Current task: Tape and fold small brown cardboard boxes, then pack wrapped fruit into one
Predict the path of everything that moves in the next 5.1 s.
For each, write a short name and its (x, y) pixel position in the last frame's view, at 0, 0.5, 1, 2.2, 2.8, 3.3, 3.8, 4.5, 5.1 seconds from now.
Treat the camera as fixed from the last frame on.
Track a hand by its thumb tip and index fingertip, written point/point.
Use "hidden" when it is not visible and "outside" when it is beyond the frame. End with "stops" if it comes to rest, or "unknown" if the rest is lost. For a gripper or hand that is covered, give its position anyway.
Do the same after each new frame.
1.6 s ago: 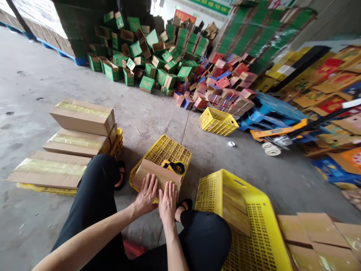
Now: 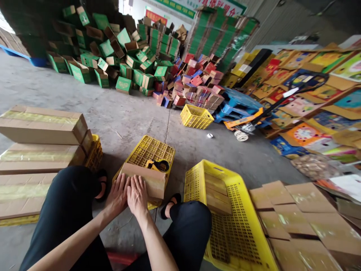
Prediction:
small taped brown cardboard box: (143, 181) (143, 182) (143, 182) (144, 180) (143, 181) (142, 184) (142, 183) (144, 182) (133, 172)
left hand: (129, 192)/(130, 178) (131, 192)/(126, 176) (128, 184)/(122, 170) (135, 182)/(134, 170) (136, 196)/(132, 180) (130, 194)/(134, 182) (129, 187)/(122, 173) (126, 184)/(122, 171) (139, 185)/(143, 166)
right hand: (130, 187)/(132, 177) (154, 190)/(163, 181) (157, 188)/(165, 180) (149, 184)/(154, 177) (151, 186)/(158, 178) (130, 190)/(134, 181) unknown

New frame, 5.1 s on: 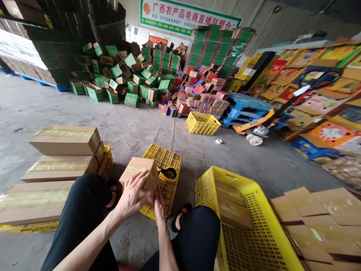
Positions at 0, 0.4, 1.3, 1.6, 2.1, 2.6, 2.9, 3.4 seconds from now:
small taped brown cardboard box: (140, 179) (151, 182) (151, 183) (151, 182) (150, 180) stops
left hand: (145, 191)/(148, 173) (163, 198)/(168, 180) (143, 192)/(146, 179) (144, 193)/(145, 179) (144, 193)/(145, 179) (142, 192)/(146, 180) (141, 191)/(146, 180) (145, 187)/(148, 174)
right hand: (157, 191)/(157, 184) (164, 192)/(162, 184) (162, 183)/(161, 175) (159, 188)/(161, 177) (147, 188)/(152, 177) (139, 183)/(142, 172) (143, 185)/(142, 176) (146, 187)/(145, 176)

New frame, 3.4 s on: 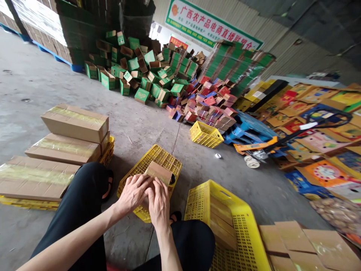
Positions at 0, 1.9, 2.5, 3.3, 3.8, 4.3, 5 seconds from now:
small taped brown cardboard box: (156, 182) (144, 175) (92, 139) (67, 136) (71, 138) (69, 141) (69, 141)
left hand: (149, 189)/(154, 177) (146, 166)/(139, 152) (46, 126)/(57, 121) (25, 123)/(28, 127) (27, 122)/(26, 121) (57, 130)/(56, 121) (204, 204)/(197, 200)
right hand: (151, 190)/(151, 178) (158, 180)/(150, 180) (119, 144)/(123, 139) (94, 130)/(95, 129) unknown

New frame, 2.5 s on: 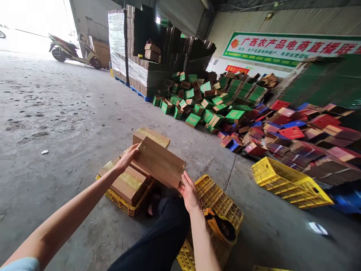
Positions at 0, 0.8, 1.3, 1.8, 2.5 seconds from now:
small taped brown cardboard box: (159, 163) (140, 154) (140, 155) (140, 158) (140, 158)
left hand: (139, 149)/(142, 145) (124, 142)/(123, 144) (125, 141)/(123, 139) (138, 149)/(138, 142) outside
right hand: (181, 174)/(182, 169) (161, 155)/(160, 153) unknown

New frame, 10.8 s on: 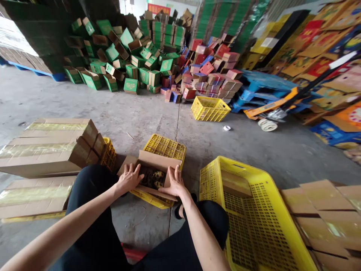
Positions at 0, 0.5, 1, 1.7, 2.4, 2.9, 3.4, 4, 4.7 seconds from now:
left hand: (142, 177)/(142, 167) (141, 182)/(137, 168) (141, 182)/(139, 170) (140, 182)/(139, 170) (140, 182)/(139, 174) (140, 182)/(140, 176) (141, 181)/(140, 176) (141, 181)/(140, 177) (141, 180)/(143, 175)
right hand: (158, 191)/(170, 167) (160, 183)/(162, 175) (160, 183)/(162, 186) (170, 188)/(179, 176) (165, 189)/(175, 174) (161, 185)/(164, 172) (159, 168)/(164, 156) (159, 171)/(163, 157) (160, 184)/(153, 181)

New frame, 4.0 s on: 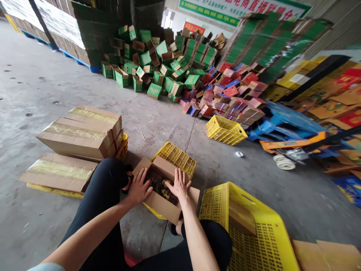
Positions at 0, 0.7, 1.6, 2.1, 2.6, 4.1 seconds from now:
wrapped yellow and dark fruit: (165, 189) (162, 188) (164, 186) (169, 190) (170, 187) (177, 198)
left hand: (152, 186)/(150, 181) (151, 186)/(153, 181) (165, 173)/(168, 171) (160, 180)/(162, 175) (158, 180)/(157, 181) (161, 178)/(158, 179)
right hand: (169, 181)/(176, 169) (167, 195)/(161, 189) (166, 182)/(163, 178) (171, 191)/(170, 182) (174, 190)/(174, 187) (179, 191)/(180, 191)

